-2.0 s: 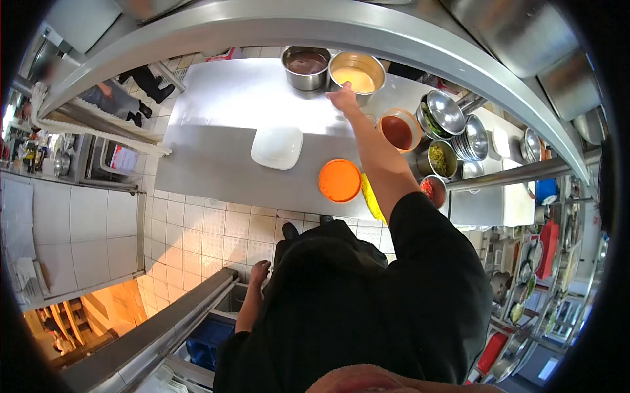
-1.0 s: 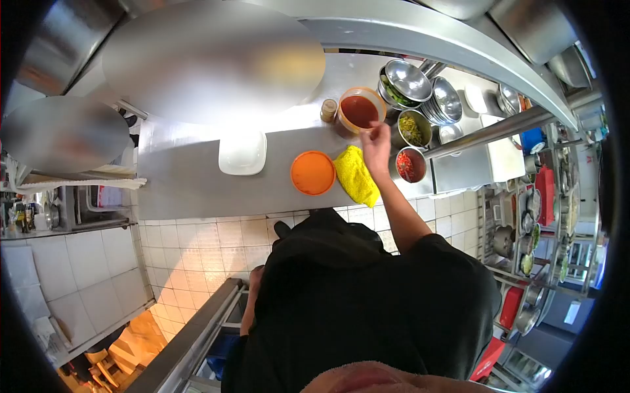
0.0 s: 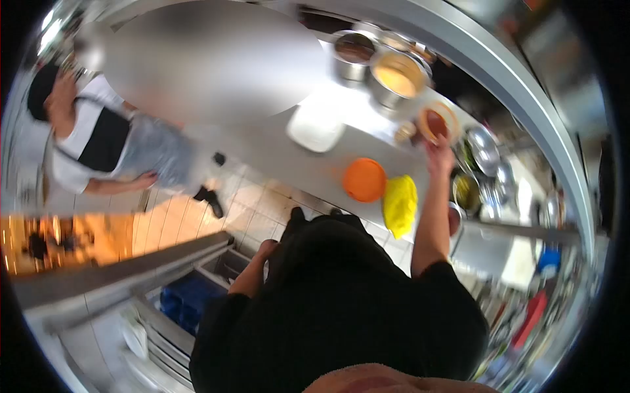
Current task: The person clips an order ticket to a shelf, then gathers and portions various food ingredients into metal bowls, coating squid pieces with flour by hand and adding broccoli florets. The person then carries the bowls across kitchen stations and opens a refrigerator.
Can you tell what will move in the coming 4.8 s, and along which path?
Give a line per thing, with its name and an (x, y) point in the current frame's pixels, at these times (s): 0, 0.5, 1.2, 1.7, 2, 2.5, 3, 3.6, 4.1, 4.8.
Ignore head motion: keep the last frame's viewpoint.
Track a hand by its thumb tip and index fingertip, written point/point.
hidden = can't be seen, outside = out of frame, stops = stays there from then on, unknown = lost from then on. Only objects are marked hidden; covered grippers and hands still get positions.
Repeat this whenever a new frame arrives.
steel mixing bowl: (504, 182) (504, 182) (504, 182) (504, 182) (504, 182) (515, 180) (435, 128) (315, 182) (320, 182) (323, 182)
white paper order ticket: hidden hidden hidden hidden hidden hidden (122, 77) (122, 77) (207, 189) (245, 170)
left hand: (280, 244)/(278, 246) (288, 232)/(284, 232) (291, 221)/(286, 220) (291, 224)/(289, 226) (300, 219)/(294, 217) (291, 222)/(285, 223) (249, 187)/(249, 186) (129, 162)/(137, 156) (196, 197)/(195, 188) (236, 184)/(235, 171)
right hand: (440, 136)/(440, 133) (409, 179)/(409, 180) (404, 196)/(405, 197) (503, 196)/(501, 197) (491, 186)/(495, 190) (521, 187)/(522, 186) (436, 168)/(438, 159) (326, 206)/(323, 202) (338, 208)/(334, 204) (321, 213)/(320, 197)

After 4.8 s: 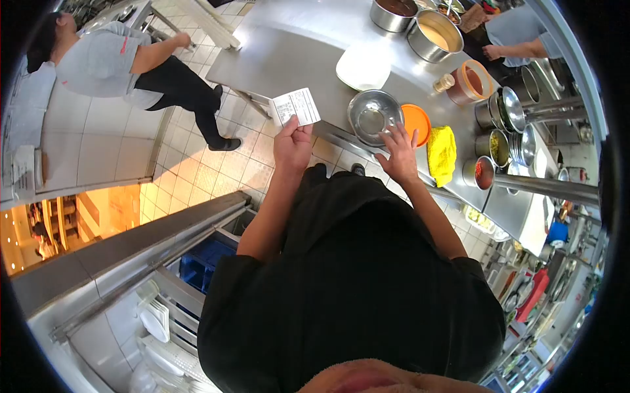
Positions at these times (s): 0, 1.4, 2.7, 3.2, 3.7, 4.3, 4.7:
white paper order ticket: (294, 108) (408, 103) (415, 104) (426, 110) (586, 167) (587, 184) (587, 194)
left hand: (295, 118)/(289, 105) (394, 109)/(397, 101) (393, 110)/(396, 104) (400, 117)/(403, 110) (346, 121)/(350, 118) (311, 132)/(314, 130) (324, 128)/(324, 127)
right hand: (381, 152)/(383, 135) (430, 105)/(432, 101) (433, 112)/(432, 107) (444, 115)/(442, 111) (570, 188)/(575, 183) (581, 200)/(587, 194) (593, 201)/(592, 196)

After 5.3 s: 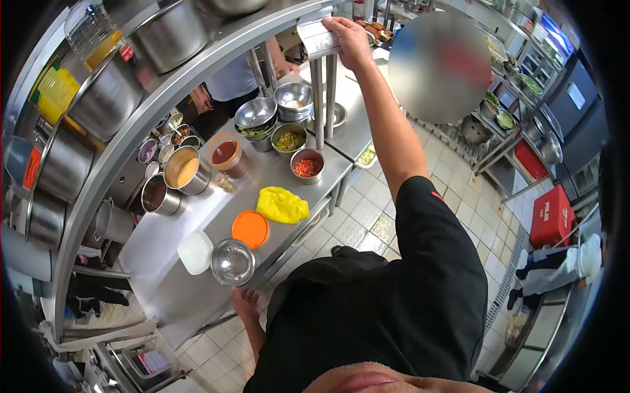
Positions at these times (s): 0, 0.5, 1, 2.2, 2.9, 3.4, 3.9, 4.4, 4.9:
steel mixing bowl: (232, 262) (232, 262) (229, 266) (400, 127) (436, 79) (441, 76) (452, 64) (464, 56) (464, 59)
left hand: (233, 289)/(239, 287) (236, 285)/(241, 284) (239, 284)/(234, 285) (398, 132)/(396, 129) (433, 78)/(431, 77) (446, 80)/(444, 79) (457, 68)/(456, 67) (467, 57)/(467, 55) (467, 60)/(467, 58)
right hand: (326, 20)/(324, 23) (325, 22)/(321, 26) (331, 18)/(325, 14) (461, 130)/(460, 130) (498, 66)/(497, 67) (497, 50)/(496, 46) (502, 48)/(501, 45) (496, 43)/(496, 44) (486, 46)/(482, 43)

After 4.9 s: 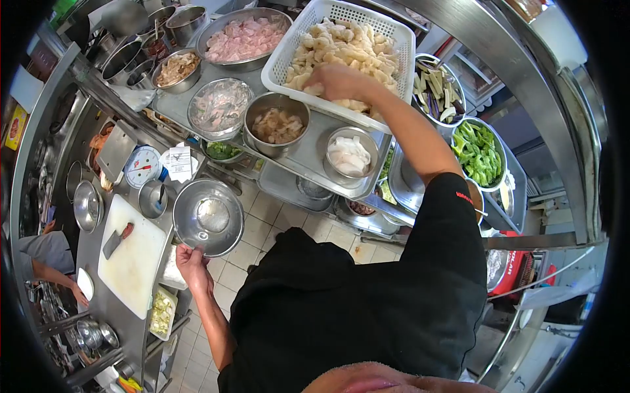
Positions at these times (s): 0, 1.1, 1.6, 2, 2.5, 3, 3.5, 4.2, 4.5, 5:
steel mixing bowl: (208, 217) (297, 184) (273, 169) (304, 49) (252, 33) (234, 80) (243, 99) (314, 81) (271, 112) (198, 172)
pale battered food pieces: hidden hidden hidden hidden hidden hidden (331, 36) (321, 83) (275, 116) (203, 176)
left hand: (199, 245)/(192, 249) (267, 206)/(262, 203) (243, 195)/(235, 194) (271, 59)/(269, 50) (226, 55)/(218, 57) (211, 106)/(203, 112) (221, 124)/(210, 131) (289, 95)/(279, 101) (245, 133)/(237, 137) (188, 197)/(181, 207)
right hand: (324, 89)/(317, 77) (341, 104)/(327, 93) (358, 78)/(343, 72) (388, 40)/(383, 48) (363, 49)/(363, 43) (323, 38)/(320, 31) (342, 32)/(341, 27) (323, 43)/(318, 42) (335, 24)/(332, 18) (340, 7)/(338, 4)

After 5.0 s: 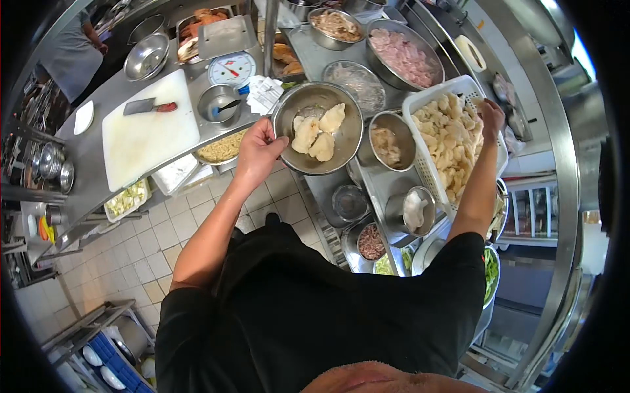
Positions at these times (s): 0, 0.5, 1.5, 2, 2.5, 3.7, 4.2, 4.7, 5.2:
steel mixing bowl: (317, 128) (304, 141) (202, 188) (208, 190) (124, 241) (133, 146) stops
pale battered food pieces: (318, 134) (300, 152) (208, 190) (211, 194) hidden (133, 148) stops
handful of white squid pieces: hidden hidden hidden hidden hidden hidden hidden (370, 166) (374, 181)
left hand: (287, 137)/(274, 140) (278, 154)/(268, 158) (189, 211)/(185, 212) (195, 207)/(187, 214) (124, 254)/(123, 260) (127, 162)/(124, 165) (212, 219)/(212, 215) (332, 210)/(325, 207) (331, 205)/(323, 201)
right hand: (484, 102)/(483, 98) (316, 143)/(294, 123) (476, 107)/(473, 97) (267, 120)/(253, 88) (129, 266)/(120, 260) (283, 282)/(284, 280) (355, 173)/(367, 162) (361, 165)/(361, 162) (387, 179)/(390, 176)

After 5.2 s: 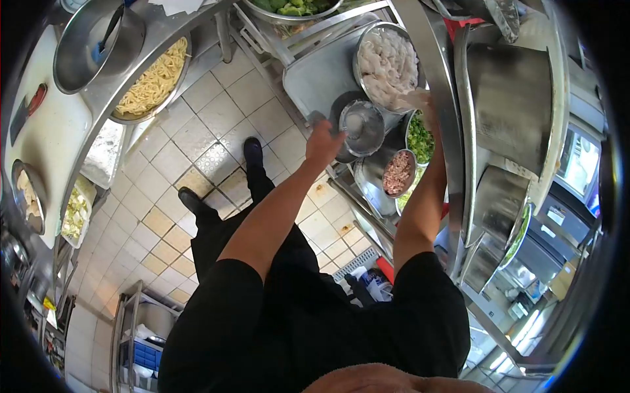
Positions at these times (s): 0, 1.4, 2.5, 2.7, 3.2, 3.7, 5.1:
plastic-lined small metal bowl: (360, 129) (327, 106) (204, 86) hidden hidden hidden (79, 41)
handful of white squid pieces: (409, 99) (323, 106) (204, 90) hidden hidden hidden (61, 62)
left hand: (343, 134)/(329, 128) (305, 117)/(304, 113) (159, 137)/(152, 135) unknown
right hand: (433, 100)/(434, 93) (408, 107)/(410, 97) (396, 100)/(392, 95) (382, 99)/(384, 99) (376, 101)/(379, 99) (258, 57)/(265, 21) unknown

